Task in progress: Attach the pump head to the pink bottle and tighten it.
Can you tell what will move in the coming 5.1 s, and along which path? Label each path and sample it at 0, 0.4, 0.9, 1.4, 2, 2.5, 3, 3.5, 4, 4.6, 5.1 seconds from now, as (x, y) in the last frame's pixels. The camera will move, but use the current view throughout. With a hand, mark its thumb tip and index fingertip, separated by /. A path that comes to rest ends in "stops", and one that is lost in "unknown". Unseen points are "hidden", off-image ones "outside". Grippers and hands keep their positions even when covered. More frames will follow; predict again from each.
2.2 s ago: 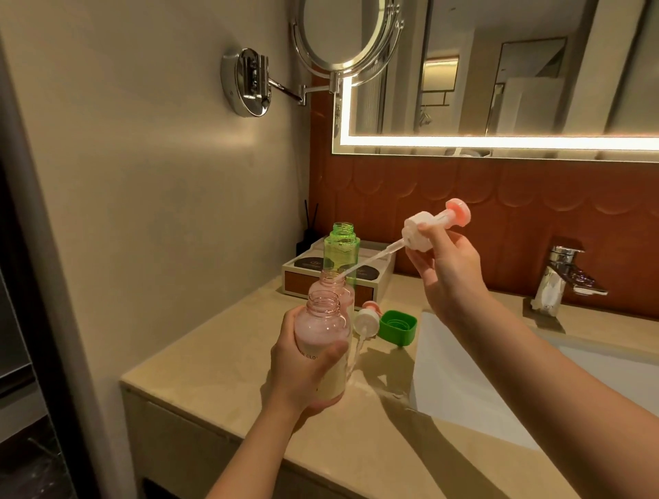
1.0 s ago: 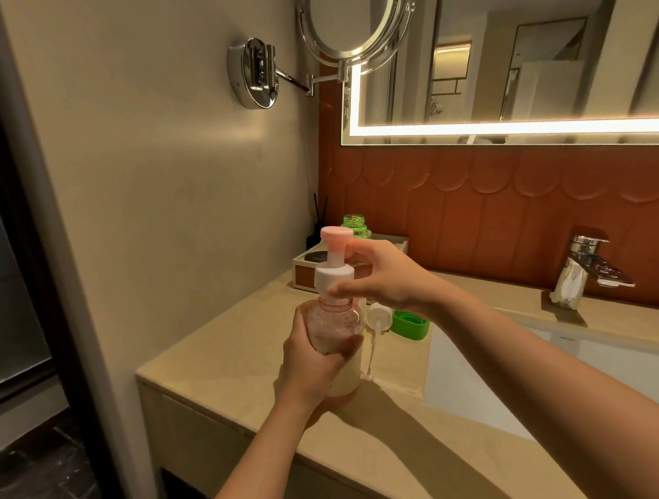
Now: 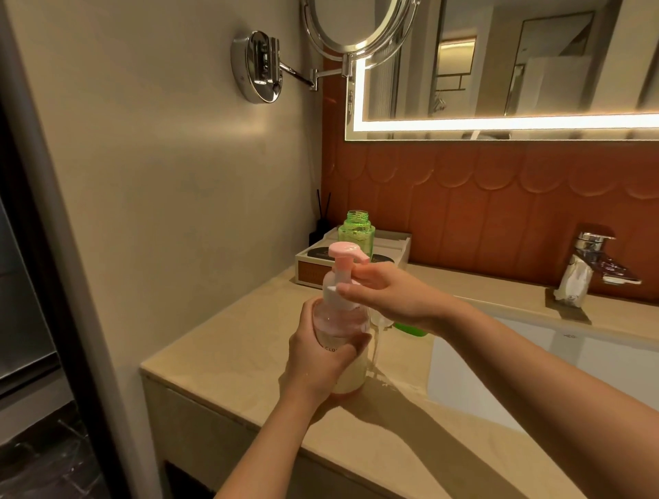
pink soap bottle: (342, 345) (345, 342) (346, 342) (346, 344) (346, 343) (346, 342) (346, 343) (344, 343) (300, 322) (283, 303) (279, 302)
pink and white pump head: (342, 281) (342, 278) (343, 280) (345, 281) (344, 282) (346, 282) (343, 284) (337, 284) (294, 271) (281, 259) (280, 258)
pink and white pump head: (381, 322) (381, 322) (381, 322) (381, 322) (381, 322) (381, 322) (381, 322) (381, 322) (381, 322) (373, 302) (373, 287)
left hand: (371, 333)/(336, 296) (379, 324)/(343, 294) (371, 338)/(342, 296) (371, 337)/(341, 297) (377, 337)/(341, 300) (370, 341)/(341, 295) (369, 339)/(337, 295) (371, 337)/(330, 299) (324, 316)/(281, 285) (306, 301)/(250, 273) (297, 292)/(254, 275)
right hand: (329, 286)/(321, 279) (306, 280)/(306, 257) (310, 293)/(336, 264) (335, 291)/(327, 273) (336, 290)/(325, 272) (324, 306)/(329, 281) (322, 303)/(327, 279) (346, 273)/(345, 288) (394, 315)/(394, 304) (371, 307)/(374, 299) (374, 295)/(379, 284)

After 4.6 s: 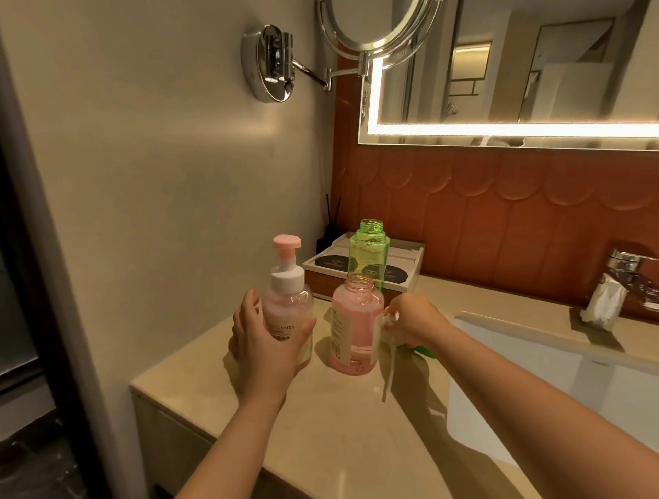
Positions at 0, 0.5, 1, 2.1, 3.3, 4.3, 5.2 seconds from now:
pink soap bottle: (356, 327) (356, 327) (356, 327) (366, 336) (383, 364) stops
pink and white pump head: (390, 327) (393, 312) (468, 275) (567, 243) (405, 283) (395, 303) (398, 312)
left hand: (313, 319)/(253, 286) (303, 311)/(257, 288) (360, 326)/(321, 286) (396, 315)/(361, 284) (420, 367)/(379, 311) (404, 375)/(381, 324) (416, 378)/(384, 321)
right hand: (382, 325)/(385, 316) (387, 312)/(392, 301) (449, 279)/(459, 275) (522, 236)/(543, 222) (381, 296)/(375, 266) (346, 316)/(373, 298) (382, 293)/(376, 276)

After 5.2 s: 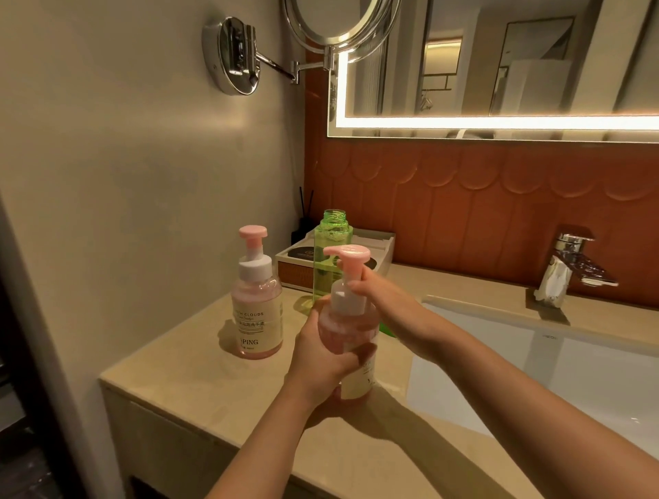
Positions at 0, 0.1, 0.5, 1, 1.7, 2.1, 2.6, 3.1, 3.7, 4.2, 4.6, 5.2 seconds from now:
pink soap bottle: (349, 346) (349, 345) (350, 348) (350, 344) (352, 345) (352, 348) (345, 339) (324, 320) (302, 306) (294, 299) stops
pink and white pump head: (350, 289) (351, 289) (351, 284) (352, 289) (353, 285) (355, 288) (347, 284) (328, 272) (305, 258) stops
clear green bottle: (328, 263) (328, 263) (328, 263) (328, 263) (328, 263) (328, 263) (328, 263) (328, 263) (328, 263) (328, 263) (337, 268) (367, 298)
left hand: (376, 354)/(348, 304) (374, 355)/(348, 302) (376, 353)/(347, 301) (369, 354)/(348, 297) (376, 352)/(356, 306) (362, 360)/(350, 308) (378, 345)/(338, 296) (339, 323)/(300, 294) (310, 323)/(279, 291) (311, 317)/(272, 293) (321, 320)/(289, 300) (355, 324)/(325, 287)
right hand: (343, 276)/(337, 260) (347, 281)/(335, 269) (308, 283)/(330, 261) (335, 295)/(331, 281) (322, 301)/(316, 284) (319, 292)/(327, 285) (332, 293)/(339, 279) (319, 279)/(322, 259) (311, 275)/(310, 253) (329, 236)/(356, 209) (326, 241)/(348, 220) (368, 255)/(374, 226)

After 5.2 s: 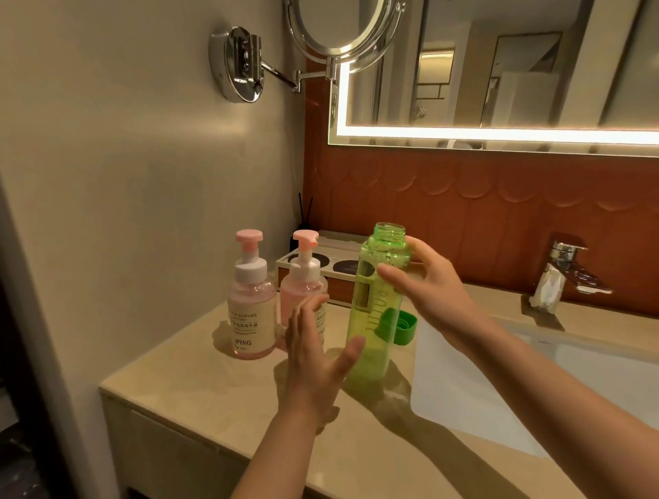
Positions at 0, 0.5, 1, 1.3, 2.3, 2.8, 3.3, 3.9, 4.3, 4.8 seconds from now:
clear green bottle: (376, 307) (363, 328) (354, 323) (353, 323) (357, 325) stops
green bottle cap: (401, 327) (401, 327) (401, 327) (395, 322) (440, 297) (442, 237) (389, 236) (376, 251) (365, 262) (378, 261)
left hand: (364, 332)/(330, 295) (394, 360)/(335, 288) (386, 351)/(332, 302) (384, 351)/(339, 307) (384, 353)/(342, 312) (389, 355)/(345, 321) (388, 356)/(345, 321) (380, 355)/(343, 310) (380, 351)/(343, 303) (385, 356)/(342, 304)
right hand: (375, 264)/(379, 235) (357, 301)/(366, 258) (388, 328)/(402, 295) (375, 335)/(399, 297) (416, 289)/(427, 287) (401, 239)/(403, 220) (354, 249)/(334, 206) (331, 265)/(340, 237) (309, 230)/(312, 211) (318, 229)/(350, 247)

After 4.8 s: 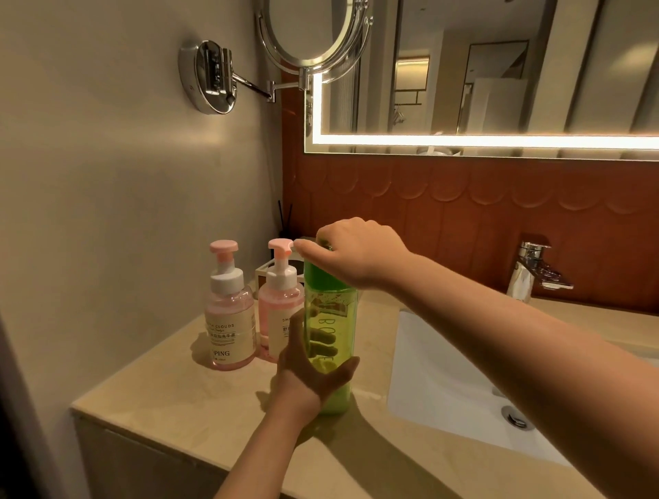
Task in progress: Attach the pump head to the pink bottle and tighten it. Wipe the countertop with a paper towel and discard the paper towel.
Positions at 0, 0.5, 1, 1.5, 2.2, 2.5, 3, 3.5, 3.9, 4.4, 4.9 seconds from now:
clear green bottle: (331, 334) (330, 335) (331, 335) (331, 335) (333, 335) (332, 336) (339, 327) (329, 302) (318, 292) stops
green bottle cap: (325, 272) (328, 270) (330, 271) (324, 269) (332, 267) (330, 266) (341, 261) (331, 245) (319, 238) stops
left hand: (360, 359)/(318, 310) (365, 359)/(318, 320) (363, 360)/(323, 323) (359, 359)/(317, 310) (359, 367)/(328, 334) (363, 360)/(324, 318) (364, 346)/(333, 317) (321, 331)/(306, 303) (316, 332)/(295, 302) (315, 331)/(313, 314) (437, 366)/(436, 366)
right hand: (288, 238)/(322, 254) (312, 244)/(305, 239) (308, 245)/(304, 231) (290, 248)/(344, 261) (306, 281)/(314, 255) (295, 273)/(320, 255) (317, 305)/(339, 252) (314, 289)/(333, 260) (307, 288)/(320, 266) (353, 339)/(355, 321) (505, 413)/(491, 390)

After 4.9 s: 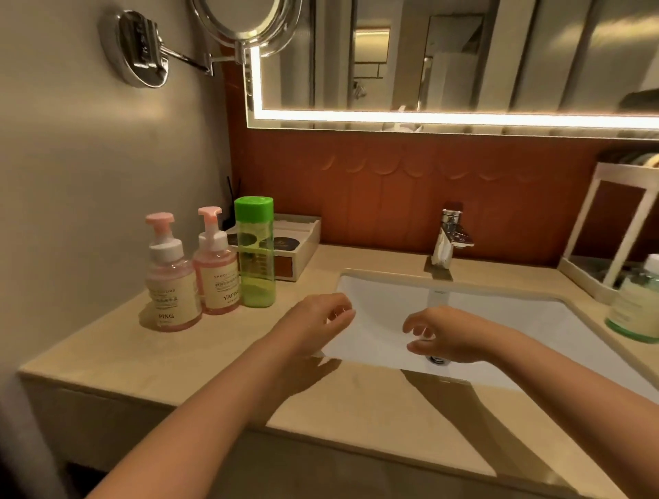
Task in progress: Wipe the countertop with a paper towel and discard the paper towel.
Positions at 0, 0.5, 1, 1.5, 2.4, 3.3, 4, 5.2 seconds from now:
white paper towel: hidden outside outside outside outside outside outside (356, 456)
left hand: (352, 310)/(355, 312) (580, 375)/(575, 371) outside outside outside outside (612, 445)/(563, 386) (353, 474)/(327, 390)
right hand: (404, 343)/(398, 328) (626, 404)/(607, 380) outside outside outside outside (623, 449)/(608, 397) (359, 451)/(340, 395)

